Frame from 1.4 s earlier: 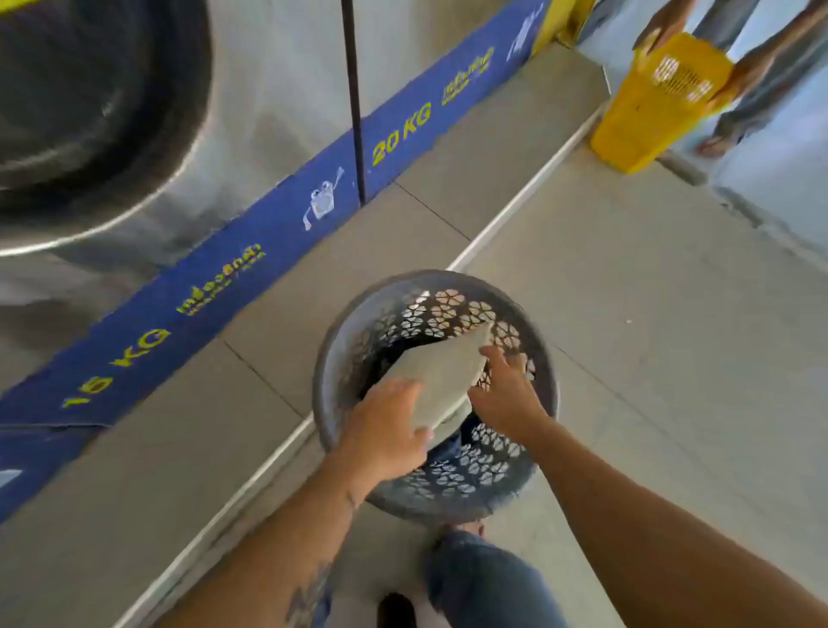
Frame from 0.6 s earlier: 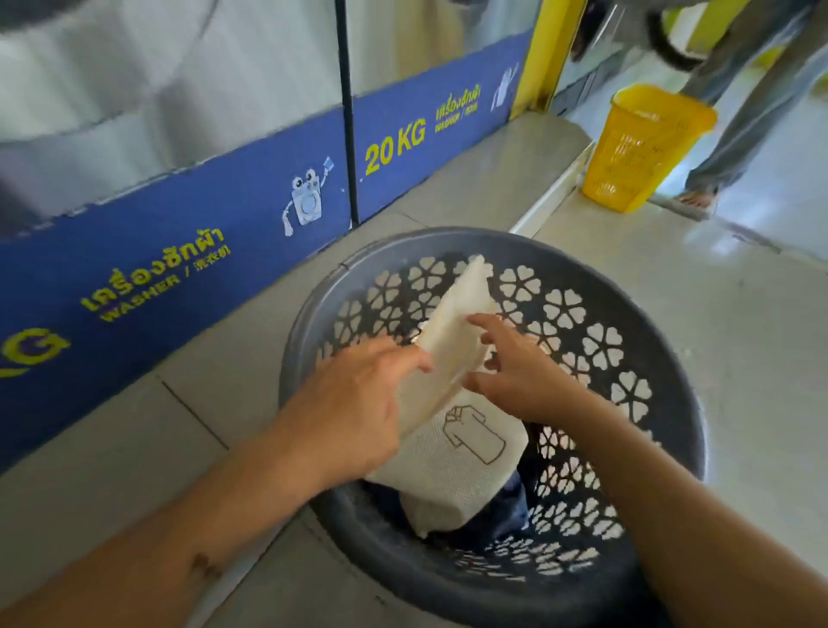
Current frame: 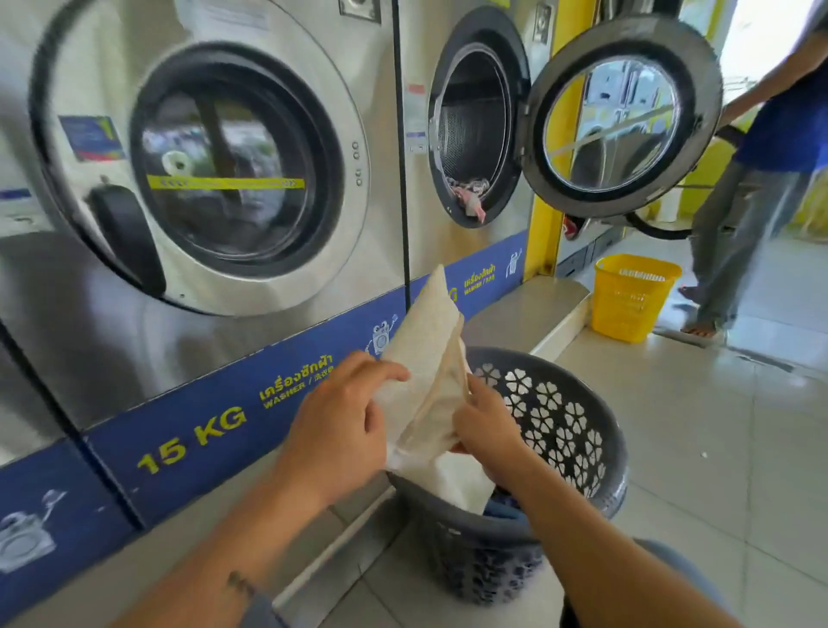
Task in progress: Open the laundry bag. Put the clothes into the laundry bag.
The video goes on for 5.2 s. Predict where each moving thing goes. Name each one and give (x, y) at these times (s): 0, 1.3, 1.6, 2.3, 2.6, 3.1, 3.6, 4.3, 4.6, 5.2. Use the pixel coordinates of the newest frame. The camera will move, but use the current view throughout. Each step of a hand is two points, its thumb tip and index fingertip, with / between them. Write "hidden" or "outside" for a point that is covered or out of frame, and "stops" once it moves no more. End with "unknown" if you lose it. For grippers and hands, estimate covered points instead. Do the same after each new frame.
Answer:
white mesh laundry bag: (427, 395) (369, 549) (368, 526) (353, 513) (358, 513) (347, 547) (340, 557) (340, 538) (339, 550) (342, 548)
blue garment: (502, 505) (502, 505) (484, 513) (463, 496) (442, 465) (374, 441) (363, 480) (370, 473) (353, 479) (366, 508)
left hand: (368, 402)/(408, 373) (338, 505)/(340, 476) (345, 483)/(347, 458) (333, 460)/(333, 435) (331, 458)/(331, 429) (314, 455)/(336, 431) (322, 465)/(337, 435) (315, 458)/(329, 418) (323, 466)/(331, 422) (317, 475)/(336, 433)
right hand: (463, 422)/(437, 384) (437, 458)/(412, 442) (463, 527)/(442, 483) (459, 479)/(449, 478) (461, 437)/(435, 437) (374, 496)/(350, 459) (392, 471)/(380, 451) (388, 492)/(378, 453) (386, 522)/(360, 517) (395, 503)/(378, 492)

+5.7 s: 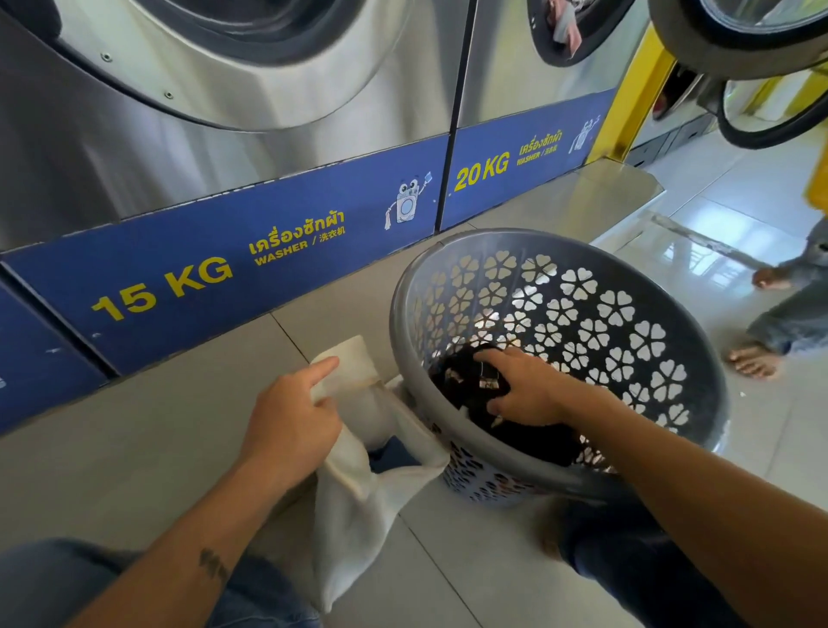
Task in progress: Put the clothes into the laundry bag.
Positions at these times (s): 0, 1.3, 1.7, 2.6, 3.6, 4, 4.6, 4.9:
white mesh laundry bag: (365, 473) (350, 458) (328, 462) (313, 469) (320, 463) (322, 466) (304, 465) (311, 473)
black garment with patterned band: (505, 408) (489, 381) (516, 381) (385, 416) (383, 404) (384, 410) (399, 369) (377, 376)
left hand: (329, 398)/(337, 349) (311, 363)/(344, 311) (298, 338)/(338, 274) (295, 345)/(334, 288) (294, 353)/(330, 292) (300, 358)/(337, 298) (287, 348)/(318, 280) (289, 348)/(322, 279)
right hand: (489, 405)/(478, 352) (500, 359)/(497, 352) (406, 406)/(375, 374) (422, 319)/(414, 313) (408, 382)/(394, 335) (416, 381)/(404, 348) (360, 434)/(321, 379) (406, 430)/(341, 399)

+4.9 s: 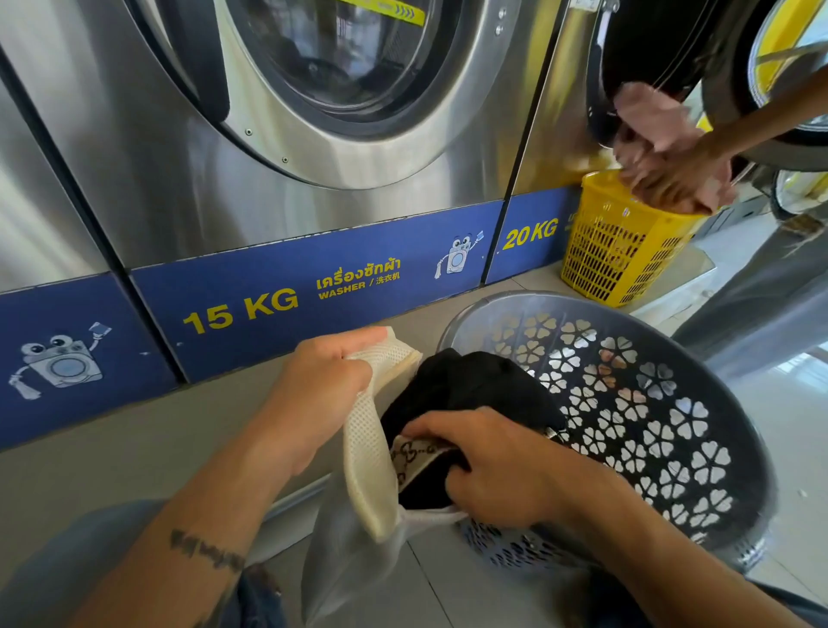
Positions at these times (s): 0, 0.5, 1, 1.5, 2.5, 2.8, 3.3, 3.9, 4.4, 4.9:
white mesh laundry bag: (365, 492) (371, 496) (371, 492) (366, 488) (355, 488) (375, 494) (356, 507) (368, 573) (349, 595) (384, 568)
black garment with patterned band: (459, 408) (441, 424) (447, 436) (423, 429) (439, 442) (442, 443) (427, 452) (398, 499) (359, 539) (426, 510)
left hand: (360, 377)/(394, 322) (363, 381)/(394, 327) (369, 387)/(402, 327) (363, 387)/(395, 326) (360, 385)/(393, 327) (373, 398)/(408, 339) (366, 437)/(407, 371) (363, 483)/(387, 427) (315, 535)/(347, 464) (357, 486)/(366, 427)
right hand: (452, 467)/(395, 430) (446, 457)/(444, 363) (465, 418)/(474, 383) (423, 442)/(392, 379) (448, 457)/(444, 357) (477, 437)/(448, 386) (409, 527)/(391, 500) (408, 489)/(393, 476) (360, 582)/(345, 535) (440, 459)/(399, 433)

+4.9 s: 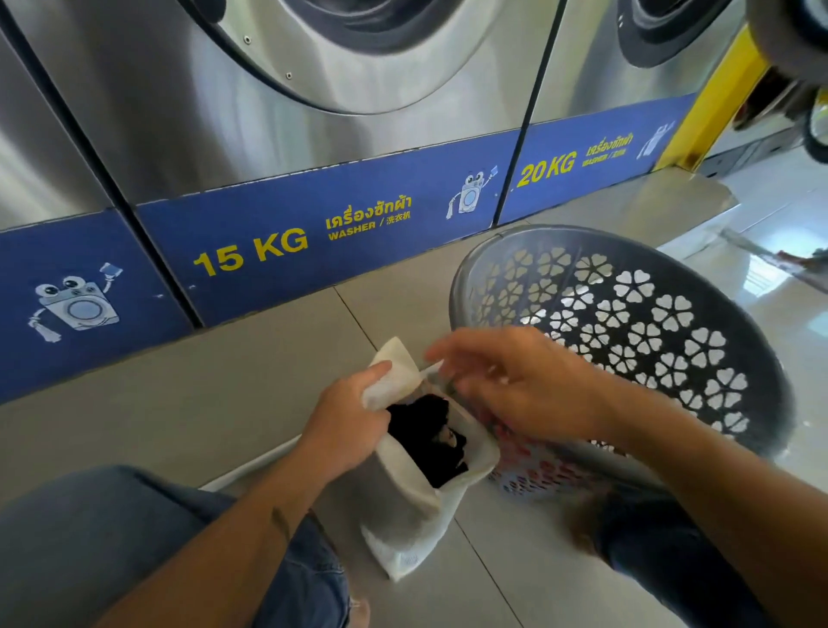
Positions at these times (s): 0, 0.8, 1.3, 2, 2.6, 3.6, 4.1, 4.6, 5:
white mesh laundry bag: (411, 486) (431, 445) (418, 444) (436, 461) (411, 426) (395, 425) (390, 427) (398, 427) (398, 434)
red garment: (524, 460) (543, 427) (543, 418) (560, 361) (483, 374) (524, 362) (479, 398) (462, 415) (476, 419)
left hand: (382, 413)/(388, 360) (432, 396)/(423, 352) (410, 411)/(418, 365) (403, 387)/(432, 328) (412, 363)/(425, 290) (396, 349)/(407, 277) (391, 357)/(410, 288) (408, 365)/(426, 289) (387, 368)/(404, 299)
right hand: (468, 381)/(426, 357) (509, 434)/(484, 386) (510, 432)/(493, 415) (579, 356)/(575, 335) (503, 371)/(487, 323) (436, 434)/(438, 397) (473, 407)/(482, 330) (455, 461)/(417, 400) (500, 471)/(481, 340)

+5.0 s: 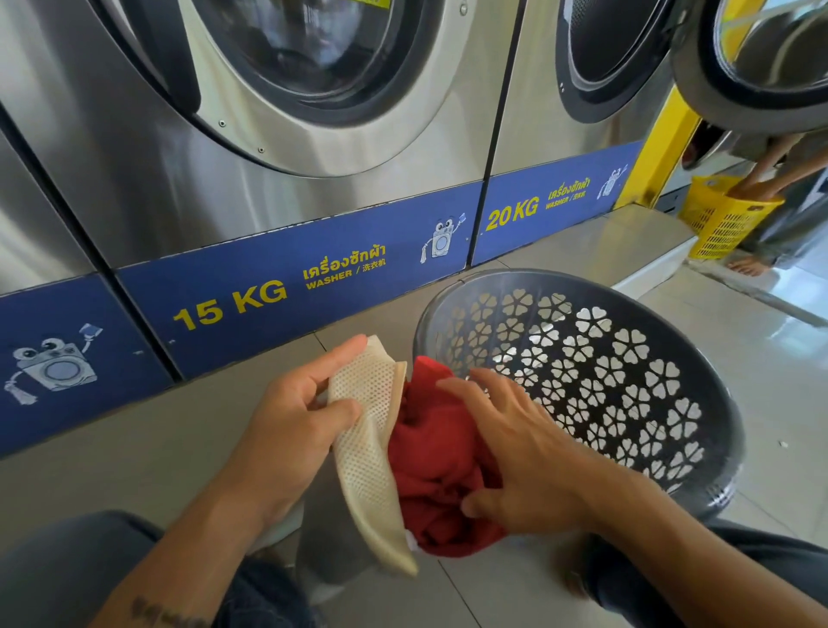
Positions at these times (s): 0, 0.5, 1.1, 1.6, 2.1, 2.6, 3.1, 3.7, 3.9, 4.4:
white mesh laundry bag: (362, 479) (368, 498) (301, 604) (321, 580) (320, 577) (328, 547) (355, 539) (391, 487) (396, 488) (390, 495)
red garment: (440, 460) (438, 463) (327, 540) (340, 515) (337, 502) (343, 487) (397, 494) stops
orange garment: (518, 435) (518, 435) (518, 435) (518, 435) (518, 435) (518, 435) (518, 435) (505, 454) (501, 454) (530, 479)
left hand: (351, 415)/(365, 348) (367, 434)/(378, 363) (281, 533)/(297, 466) (287, 495)/(303, 441) (289, 490)/(316, 440) (261, 467)/(286, 423) (328, 467)/(329, 419) (382, 445)/(383, 406) (389, 442)/(384, 405) (383, 449)/(380, 411)
right hand: (463, 510)/(440, 382) (465, 457)/(427, 431) (320, 585)/(294, 519) (351, 528)/(356, 473) (326, 572)/(317, 514) (353, 535)/(356, 471) (450, 371)/(431, 335) (483, 458)/(457, 411) (479, 471)/(460, 416) (482, 459)/(478, 443)

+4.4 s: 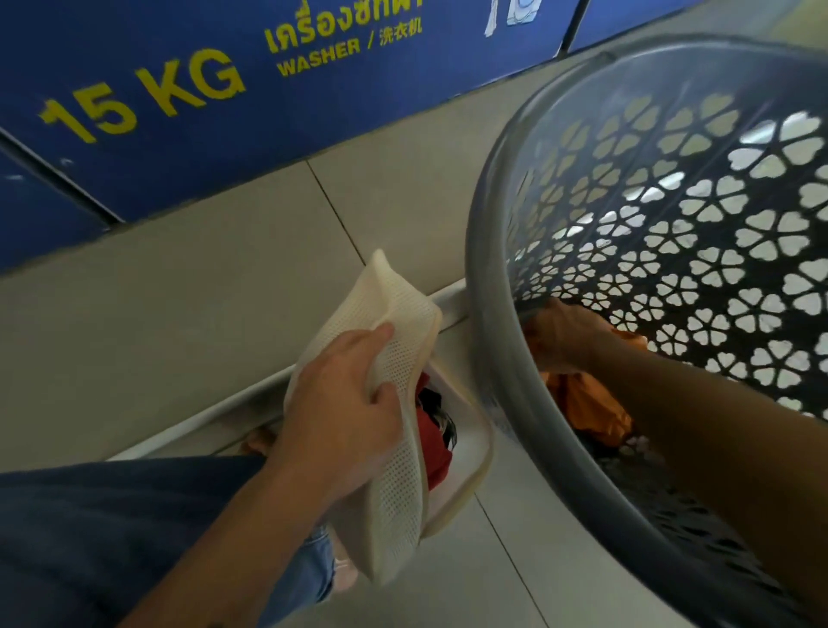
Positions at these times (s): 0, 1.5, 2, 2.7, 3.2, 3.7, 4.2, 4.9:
white mesh laundry bag: (395, 447) (345, 552) (346, 543) (287, 568) (277, 576) (298, 580) (266, 569) (293, 545)
orange garment: (589, 388) (444, 553) (466, 529) (439, 470) outside outside (337, 425) (334, 464)
left hand: (389, 376)/(389, 312) (242, 441)/(267, 339) (255, 435)/(279, 339) (195, 423)/(219, 346) (221, 417)/(234, 340) (217, 421)/(237, 343) (191, 397)/(224, 342) (233, 398)/(233, 325)
right hand: (529, 358)/(526, 334) (520, 543)/(494, 395) (531, 492)/(496, 385) (308, 497)/(287, 430) (426, 480)/(379, 280) (471, 488)/(427, 395) (260, 501)/(261, 446) (334, 445)/(331, 370)

